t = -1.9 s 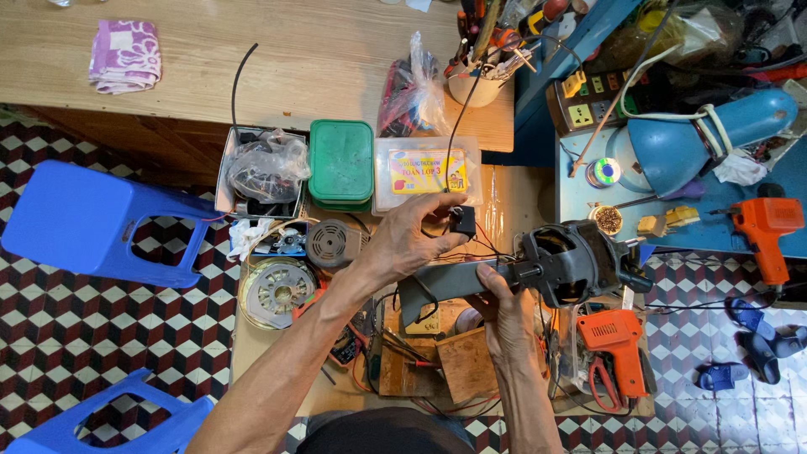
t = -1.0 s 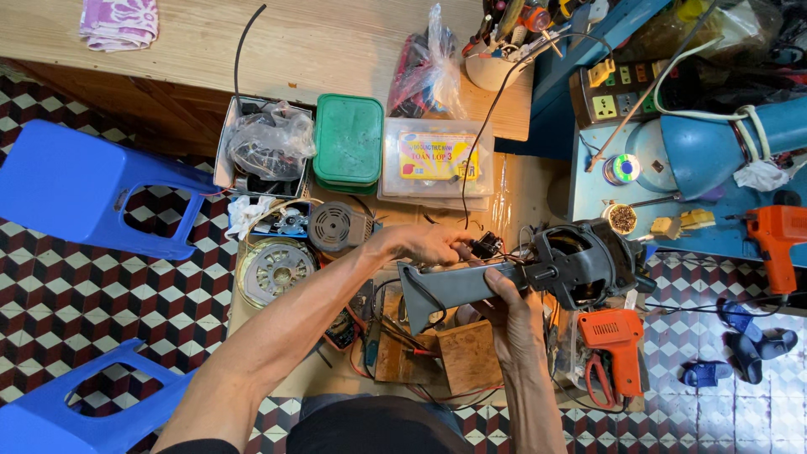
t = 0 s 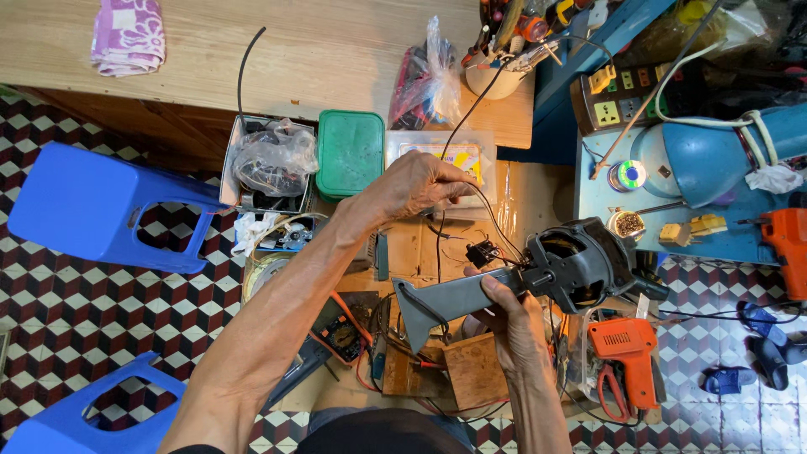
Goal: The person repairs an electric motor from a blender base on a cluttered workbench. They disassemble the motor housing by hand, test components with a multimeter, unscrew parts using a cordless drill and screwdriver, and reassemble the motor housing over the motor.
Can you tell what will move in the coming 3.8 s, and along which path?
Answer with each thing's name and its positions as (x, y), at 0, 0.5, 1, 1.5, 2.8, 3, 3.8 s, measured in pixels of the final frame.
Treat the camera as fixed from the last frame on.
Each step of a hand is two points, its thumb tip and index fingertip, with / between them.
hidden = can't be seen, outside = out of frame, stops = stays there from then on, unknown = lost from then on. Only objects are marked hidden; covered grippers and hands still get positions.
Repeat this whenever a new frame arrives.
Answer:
electric motor on grey plastic stand: (574, 265) (538, 232) (531, 234) (517, 234) (485, 250) (496, 250) (525, 248)
small round motor with dark bracket: (441, 202) (424, 184) (410, 168) (417, 174) stops
left hand: (468, 192)/(474, 188) (453, 178)/(462, 170) (451, 210)/(456, 162) (403, 227)/(402, 209) (376, 261)/(376, 245) (403, 222)/(406, 210) (426, 269)/(426, 243)
right hand: (492, 283)/(486, 278) (471, 257)/(469, 253) (464, 259)/(463, 262) (454, 267)/(449, 269) (436, 278)/(423, 274) (443, 276)/(430, 273) (462, 275)/(454, 269)

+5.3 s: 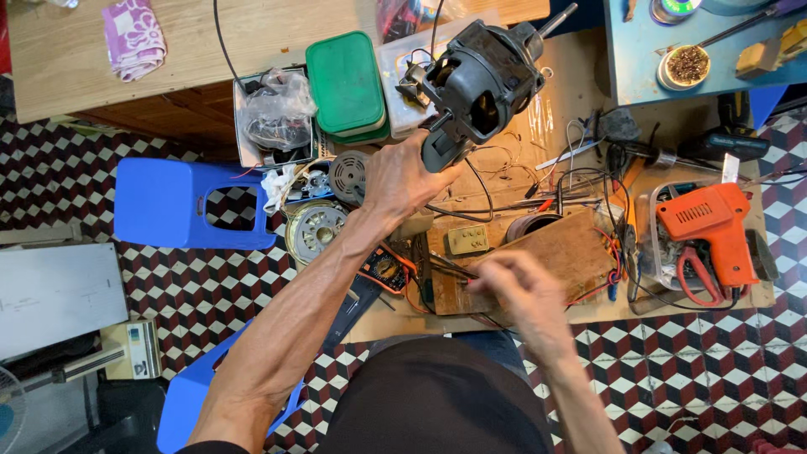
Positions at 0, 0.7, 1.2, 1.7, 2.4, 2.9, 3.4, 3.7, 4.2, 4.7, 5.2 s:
electric motor on grey plastic stand: (482, 82) (459, 117) (485, 145) (510, 124) (477, 124) (472, 124) (482, 125) (483, 128) (493, 152) (505, 163) (481, 147)
beige rectangular socket box: (468, 240) (472, 238) (449, 286) (544, 249) (645, 154) outside outside stops
yellow plug with black cord: outside outside outside outside outside outside outside outside outside outside (581, 43)
left hand: (462, 166)/(433, 152) (445, 192)/(416, 164) (450, 196)/(429, 169) (477, 196)/(456, 165) (482, 191)/(447, 159) (494, 185)/(458, 168) (497, 177)/(461, 169) (491, 177)/(460, 167) (478, 195)/(451, 170) (485, 206)/(458, 179) (484, 202)/(455, 170)
right hand: (489, 275)/(483, 271) (460, 221)/(494, 241) (439, 294)/(436, 280) (532, 236)/(521, 239) (648, 137)/(626, 144) outside (691, 131)/(677, 121) (615, 5)/(606, 3) outside outside (571, 50)/(593, 53)

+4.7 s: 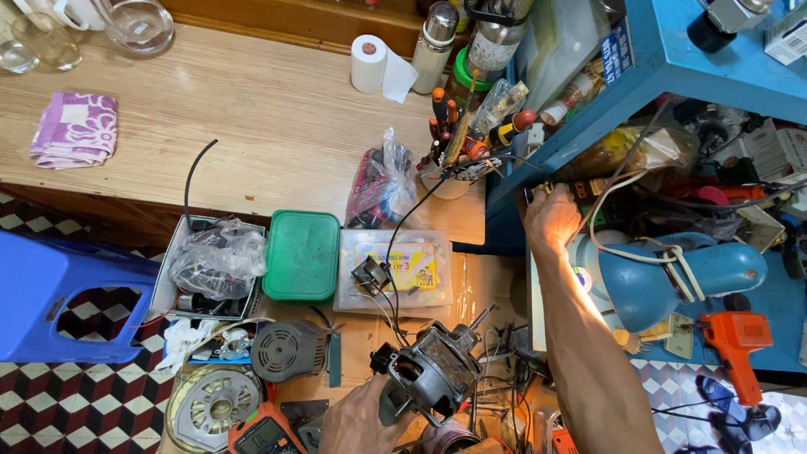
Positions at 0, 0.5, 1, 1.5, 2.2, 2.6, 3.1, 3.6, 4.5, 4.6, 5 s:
electric motor on grey plastic stand: (435, 370) (419, 357) (445, 354) (430, 378) (410, 419) outside outside (450, 453) outside stops
small black wired capacitor: (382, 359) (373, 358) hidden hidden hidden hidden hidden hidden (417, 437) stops
small round motor with dark bracket: (369, 275) (369, 275) (369, 275) (369, 275) (369, 275) (380, 308) (401, 348) (391, 343) stops
brown wooden block: outside outside outside outside (470, 361) (489, 374) stops
yellow plug with black cord: (540, 192) (512, 298) (549, 445) hidden hidden hidden hidden hidden hidden hidden hidden
left hand: (410, 412)/(388, 373) (412, 419)/(390, 370) (419, 416)/(395, 389) outside/(367, 417) outside outside outside outside (365, 348)/(370, 334) (369, 346)/(383, 320) (382, 351)/(405, 324)
right hand: (537, 186)/(551, 193) (502, 293)/(517, 297) (538, 441)/(542, 424) outside/(444, 443) (469, 390)/(492, 344) outside outside outside outside outside outside

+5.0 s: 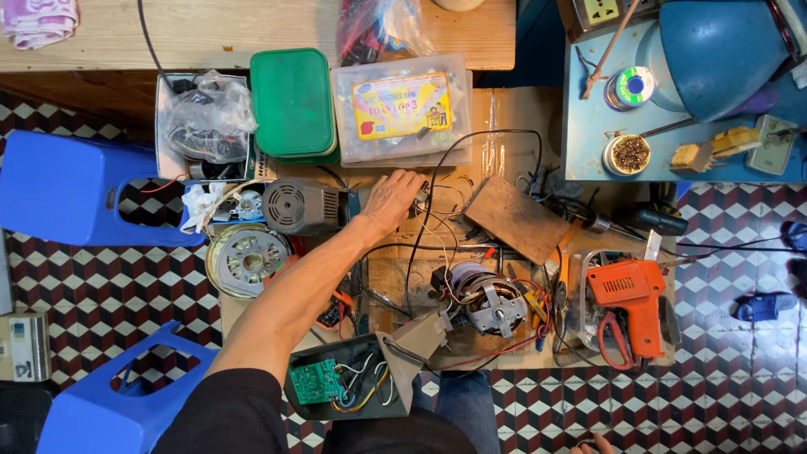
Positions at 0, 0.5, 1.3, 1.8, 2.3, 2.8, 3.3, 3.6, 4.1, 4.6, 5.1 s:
small black wired capacitor: (440, 280) (440, 280) (440, 280) (440, 280) hidden hidden hidden hidden (440, 286) (440, 270) (439, 257)
small round motor with dark bracket: (417, 199) (387, 212) (416, 239) (419, 238) (466, 274) (482, 291) (494, 276) (446, 290) (381, 241) (408, 214) (403, 213)
small shiny metal piece: hidden hidden (440, 218) (503, 194) (472, 232) stops
left hand: (405, 209)/(426, 179) (392, 230)/(382, 201) (407, 262)/(408, 226) (404, 257)/(413, 232) (444, 290)/(450, 263) (498, 296)/(454, 266) (495, 287)/(471, 242) (457, 287)/(422, 241) (399, 241)/(366, 211) (423, 221)/(397, 203) (425, 217)/(395, 191)
right hand: (574, 430)/(596, 422) (581, 398)/(604, 387) (438, 242)/(448, 232) (528, 213)/(531, 208) (537, 298)/(530, 265) (498, 324)/(485, 263) (485, 280)/(474, 273) (447, 269)/(430, 258) (440, 283)/(435, 277) (438, 286)/(446, 271) (423, 282)/(431, 258)

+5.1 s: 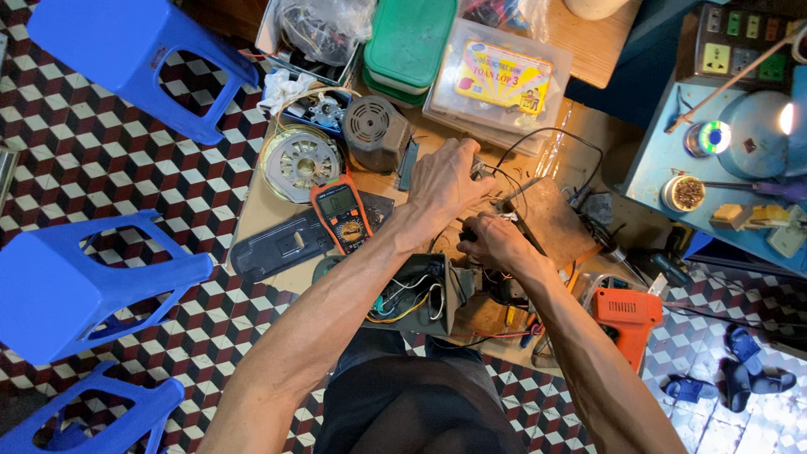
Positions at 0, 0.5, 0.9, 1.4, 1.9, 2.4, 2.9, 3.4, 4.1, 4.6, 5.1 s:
small black wired capacitor: (469, 232) (570, 273) (532, 257) (506, 242) (520, 244) (492, 208) hidden hidden (466, 241) stops
small round motor with dark bracket: (478, 169) (522, 218) (584, 306) (584, 290) (581, 288) (564, 284) (578, 261) (513, 121) (455, 217) (436, 248) (436, 248)
left hand: (493, 182)/(472, 149) (499, 200)/(467, 164) (507, 260)/(474, 223) (509, 241)/(479, 222) (510, 237)/(477, 214) (502, 233)/(464, 206) (528, 223)/(494, 201) (494, 114)/(481, 82) (452, 207)/(445, 191) (443, 228)/(442, 215) (428, 218)/(425, 206)
right hand: (455, 245)/(467, 228) (591, 263)/(585, 257) (557, 251)/(546, 246) (539, 245)/(525, 236) (539, 265)/(537, 255) (528, 213)/(517, 203) (604, 290)/(594, 275) (526, 391)/(526, 384) (496, 402)/(498, 396) (488, 409)/(492, 403) (499, 399)/(501, 394)

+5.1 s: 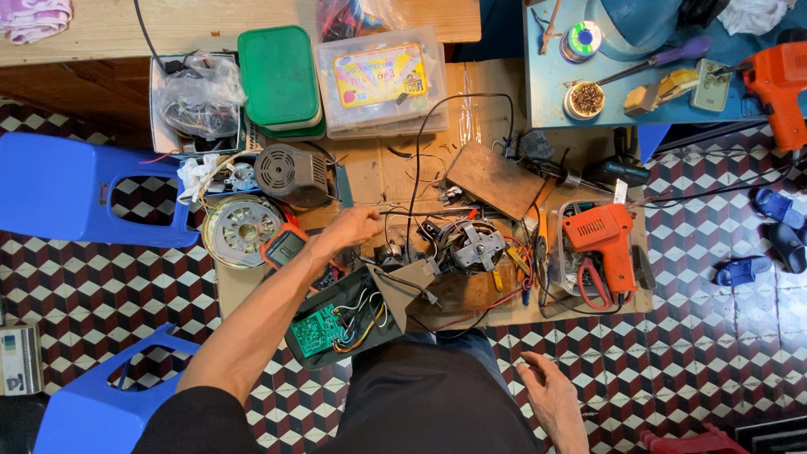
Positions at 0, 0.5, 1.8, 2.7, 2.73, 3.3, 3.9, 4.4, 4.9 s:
electric motor on grey plastic stand: (477, 247) (477, 247) (477, 247) (476, 245) (476, 243) (459, 250) (449, 262) (452, 252) (455, 249)
left hand: (385, 226)/(381, 217) (423, 253)/(419, 224) (455, 302)/(437, 284) (496, 270)/(466, 209) (494, 269)/(465, 209) (462, 273)/(448, 221) (461, 296)/(436, 225) (469, 296)/(430, 222) (466, 298)/(430, 210)
right hand: (521, 364)/(526, 358) (518, 330)/(522, 316) (533, 253)/(524, 244) (527, 265)/(536, 234) (528, 267)/(536, 236) (531, 282)/(535, 257) (512, 247)/(496, 243) (525, 218)/(509, 222) (536, 217)/(524, 215)

